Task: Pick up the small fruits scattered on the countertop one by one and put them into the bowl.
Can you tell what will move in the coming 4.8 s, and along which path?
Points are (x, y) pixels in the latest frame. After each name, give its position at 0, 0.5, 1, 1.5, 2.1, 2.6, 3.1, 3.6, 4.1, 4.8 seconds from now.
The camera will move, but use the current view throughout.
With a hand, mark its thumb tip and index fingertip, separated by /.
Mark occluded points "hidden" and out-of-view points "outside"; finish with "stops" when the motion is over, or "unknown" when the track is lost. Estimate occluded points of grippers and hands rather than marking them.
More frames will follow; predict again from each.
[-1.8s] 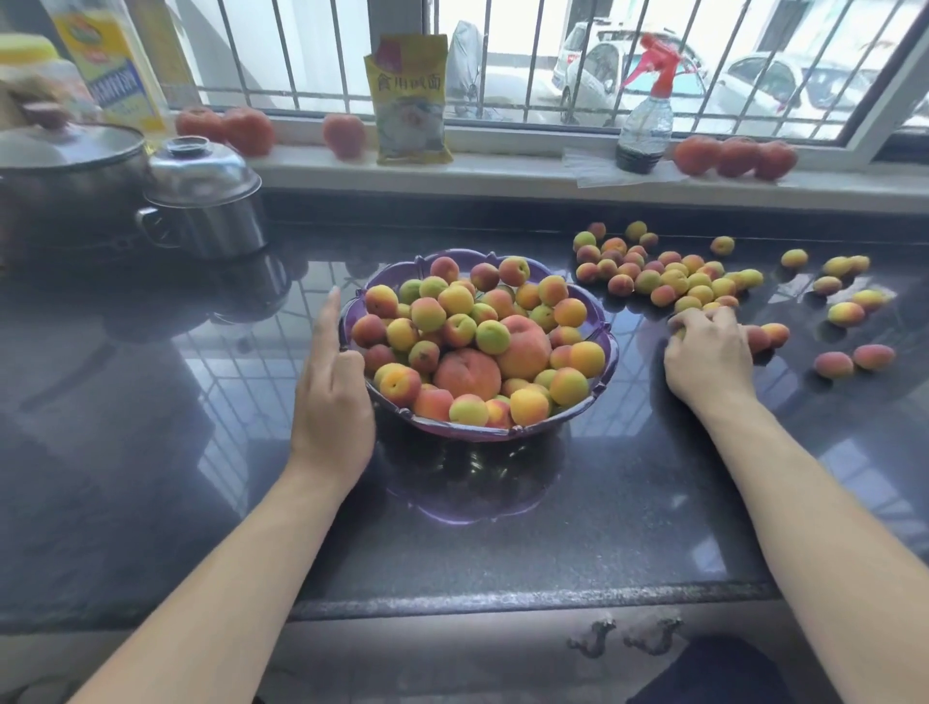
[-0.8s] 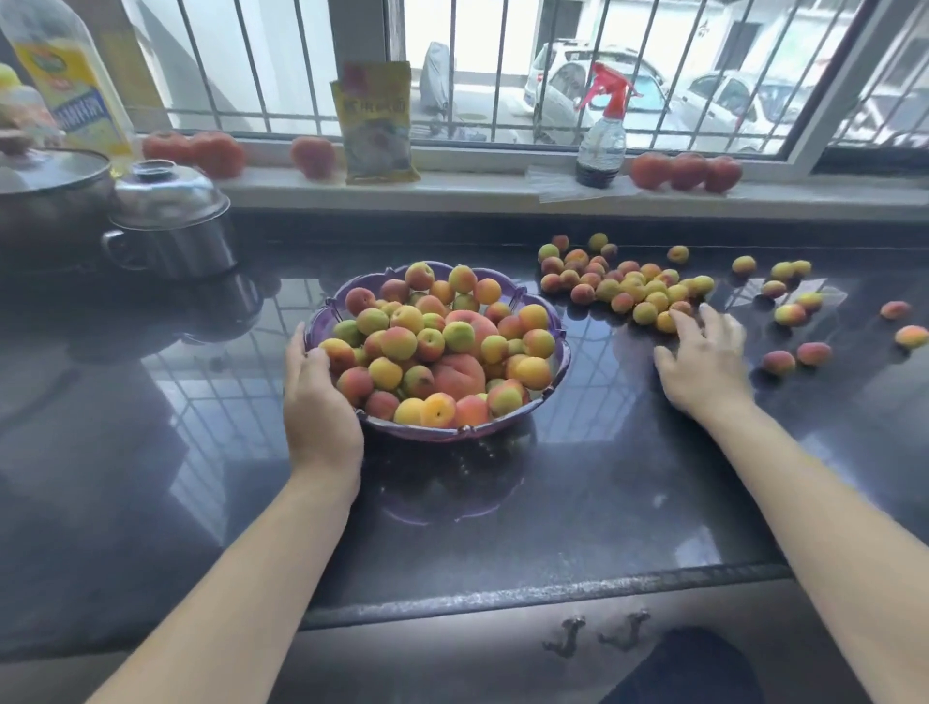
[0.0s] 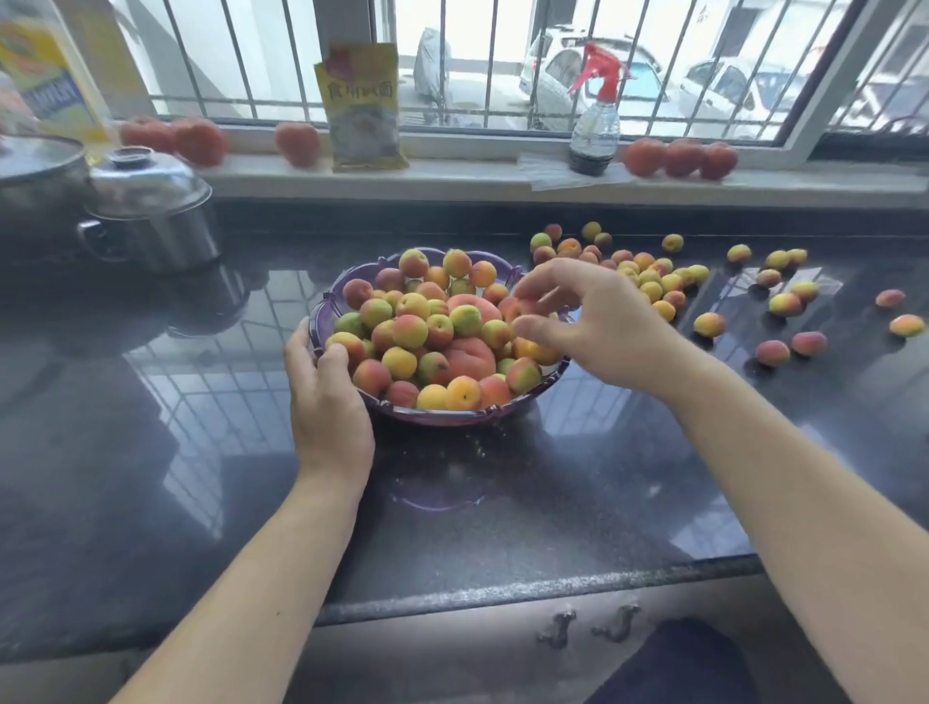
purple fruit bowl: (443, 338) (444, 340) (463, 334) (464, 333) (459, 331) (462, 332) (460, 332) (460, 332) (460, 333) (530, 331)
red apricot: (627, 333) (514, 342) stops
orange-yellow apricot: (710, 324) (676, 310) (645, 297) hidden hidden hidden (489, 358) stops
pink-green apricot: (772, 353) (772, 353) (772, 353) (772, 353) (772, 353) (772, 353) (772, 353) (640, 332) (490, 309) (582, 332)
left hand: (327, 337)/(317, 309) (330, 341)/(306, 308) (355, 331)/(328, 294) (342, 336)/(327, 296) (342, 333)/(332, 297) (339, 333)/(330, 298) (343, 329)/(334, 302) (343, 333)/(342, 302) (344, 339)/(346, 308) (421, 325)/(412, 300)
right hand: (512, 322)/(515, 298) (673, 325)/(700, 304) (635, 294)/(629, 277) (584, 253)/(560, 250) (496, 312)/(543, 328) (542, 287)/(520, 284) (562, 281)/(546, 285) (731, 355)/(726, 345) (481, 307)/(474, 289) (703, 393)/(691, 373)

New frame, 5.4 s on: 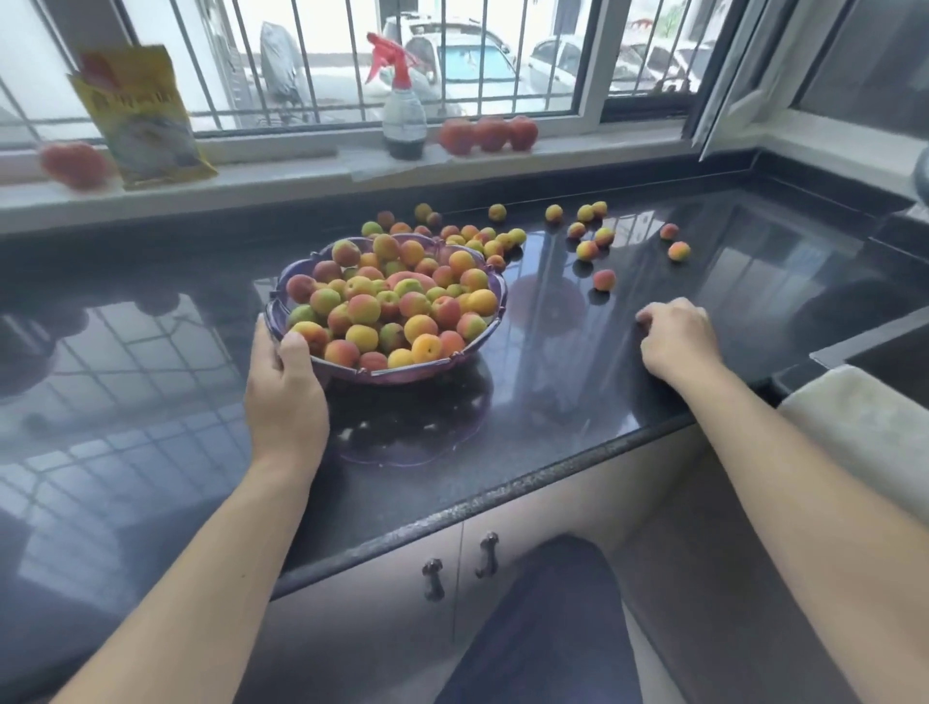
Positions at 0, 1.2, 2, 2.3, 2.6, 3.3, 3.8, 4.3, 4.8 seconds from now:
purple fruit bowl: (388, 311) (397, 311) (392, 309) (388, 310) (395, 310) (227, 325) (198, 325) stops
bright orange apricot: hidden hidden (467, 218) (410, 315) (210, 331) stops
red apricot: hidden hidden hidden hidden hidden (392, 262) (378, 264) (367, 266) (239, 292)
left hand: (281, 325)/(278, 305) (286, 326)/(301, 313) (284, 325)/(288, 312) (286, 326)/(293, 313) (286, 327)/(295, 314) (84, 338)/(134, 351) (18, 336)/(78, 362) (23, 338)/(75, 365) (21, 341)/(74, 369)
right hand: (651, 330)/(640, 319) (462, 300)/(483, 259) (445, 228)/(444, 207) (390, 299)/(376, 283) (489, 244)/(477, 254) (353, 268)/(332, 286) (369, 270)/(367, 244) (363, 266)/(355, 253) (227, 273)/(227, 279)

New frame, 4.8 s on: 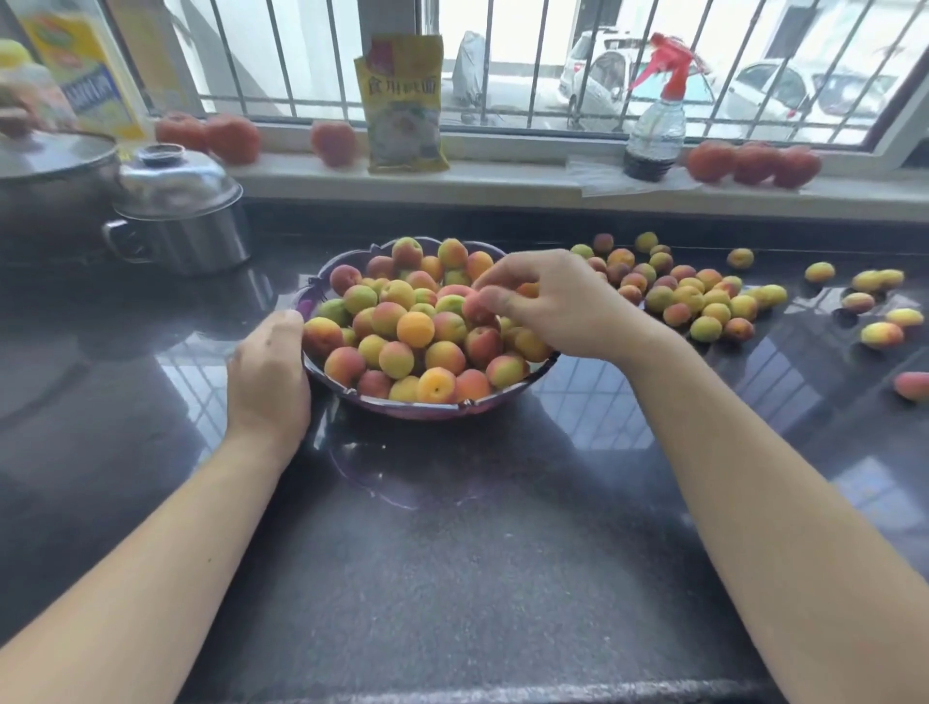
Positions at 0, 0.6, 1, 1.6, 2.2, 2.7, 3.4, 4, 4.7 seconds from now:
red-orange apricot: (676, 314) (614, 277) (578, 257) (510, 317) stops
orange blushed apricot: (630, 295) (630, 295) hidden hidden (507, 305) (507, 301) hidden hidden hidden
small green apricot: hidden (594, 282) (594, 282) (594, 282) (595, 284) (595, 286) (491, 291) (482, 289) (482, 289)
right hand: (481, 287)/(473, 290) (650, 318)/(659, 288) (573, 248)/(585, 226) (590, 306)/(590, 284) (502, 309)/(502, 292) (593, 295)/(596, 266) (485, 276)/(483, 279) (691, 339)/(691, 325) (494, 231)/(476, 246)

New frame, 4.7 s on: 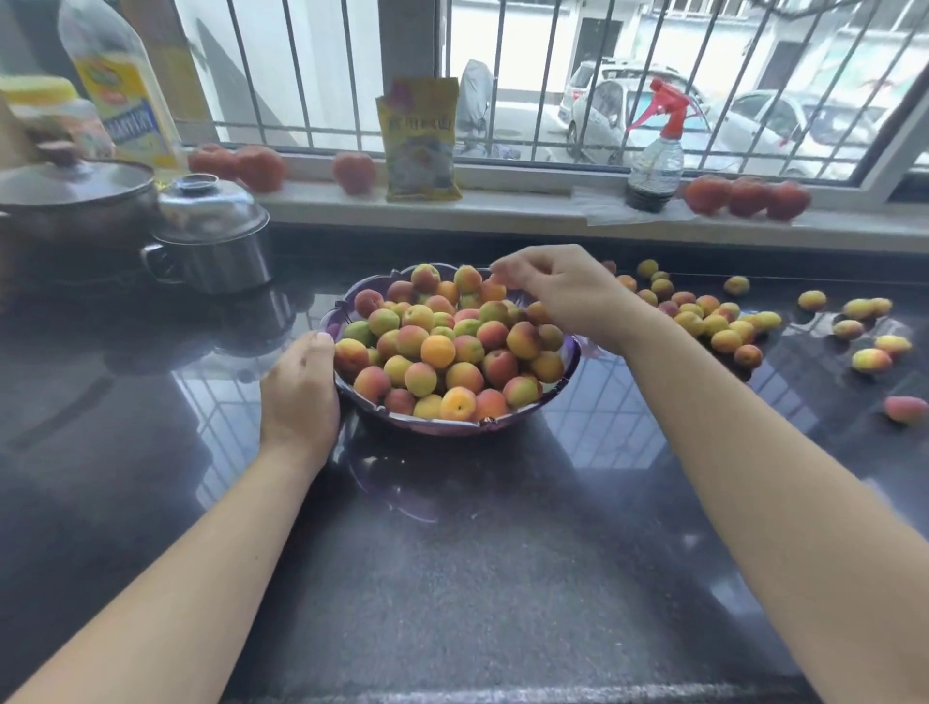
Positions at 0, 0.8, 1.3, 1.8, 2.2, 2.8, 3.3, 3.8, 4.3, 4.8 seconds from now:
orange apricot: hidden hidden (467, 286) (457, 305) stops
yellow-pink apricot: hidden hidden hidden hidden hidden (570, 277) (411, 296) stops
green apricot: (584, 281) (584, 281) (584, 281) (584, 281) (584, 281) hidden hidden hidden (581, 293) (497, 272)
left hand: (316, 336)/(337, 365) (318, 336)/(337, 371) (317, 338)/(340, 366) (315, 336)/(336, 368) (318, 336)/(340, 362) (318, 337)/(342, 364) (315, 336)/(338, 364) (317, 338)/(343, 358) (319, 340)/(353, 340) (336, 375)/(338, 341)
right hand: (510, 261)/(492, 274) (618, 316)/(631, 303) (458, 284)/(454, 278) (590, 318)/(590, 300) (577, 307)/(589, 284) (563, 278)/(575, 266) (466, 233)/(459, 240) (574, 307)/(583, 274) (579, 300)/(582, 286) (487, 285)/(490, 255)

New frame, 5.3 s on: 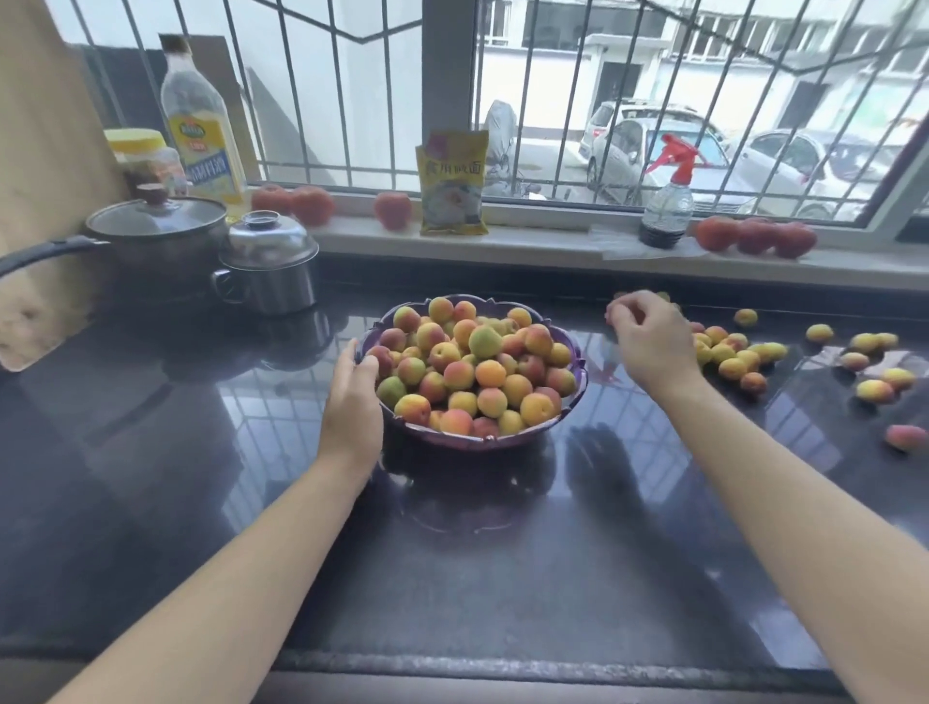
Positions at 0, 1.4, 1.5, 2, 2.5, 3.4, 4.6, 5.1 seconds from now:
purple fruit bowl: (473, 373) (472, 383) (474, 382) (501, 380) stops
red-green apricot: hidden (454, 336) (486, 340) stops
yellow apricot: (732, 369) (732, 369) (732, 369) (732, 369) hidden hidden (578, 354) (574, 358)
left hand: (369, 357)/(369, 333) (352, 356)/(363, 375) (358, 360)/(366, 370) (394, 358)/(402, 351) (385, 365)/(392, 338) stops
right hand: (617, 310)/(607, 311) (437, 333)/(440, 320) (461, 306)/(459, 291) (722, 396)/(745, 381) (716, 390)/(721, 374) (658, 358)/(658, 342) (579, 340)/(572, 337) (658, 360)/(671, 337)

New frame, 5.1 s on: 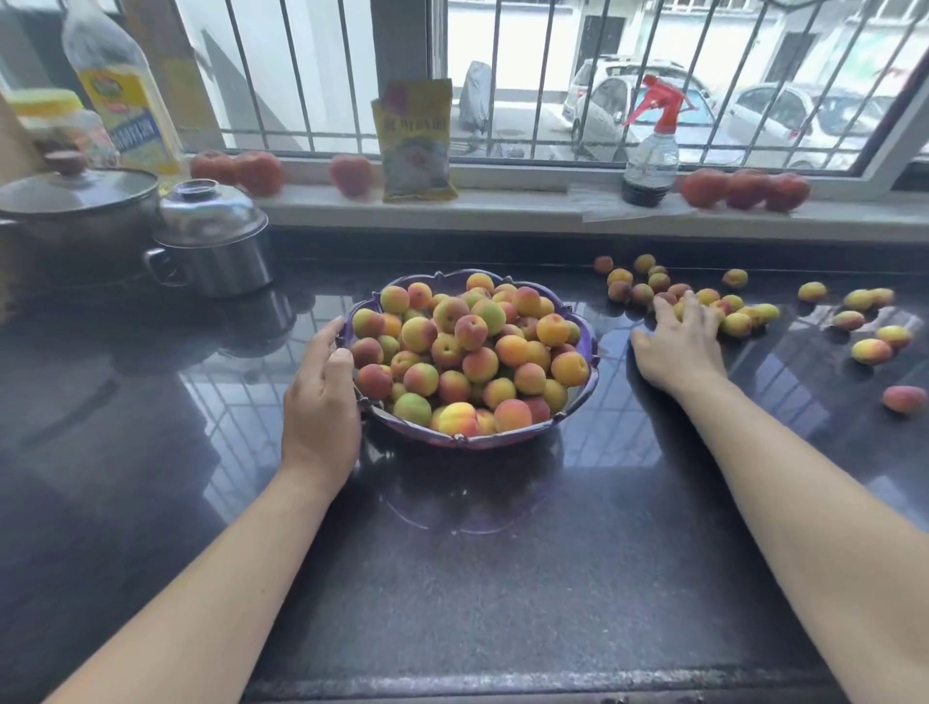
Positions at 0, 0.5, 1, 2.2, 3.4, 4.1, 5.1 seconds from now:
yellow-green apricot: (671, 313) (659, 310) (529, 309) stops
red-yellow apricot: hidden (642, 294) hidden (629, 299) (547, 350) stops
yellow-green apricot: hidden hidden (735, 324) (735, 324) hidden (569, 283) (517, 317)
pink-orange apricot: hidden hidden hidden hidden hidden (715, 337) (647, 329)
right hand: (643, 328)/(657, 303) (644, 311)/(658, 292) (613, 259)/(596, 268) (616, 293)/(631, 285) (688, 331)/(703, 320) (558, 293)/(560, 262) (637, 332)/(642, 307)

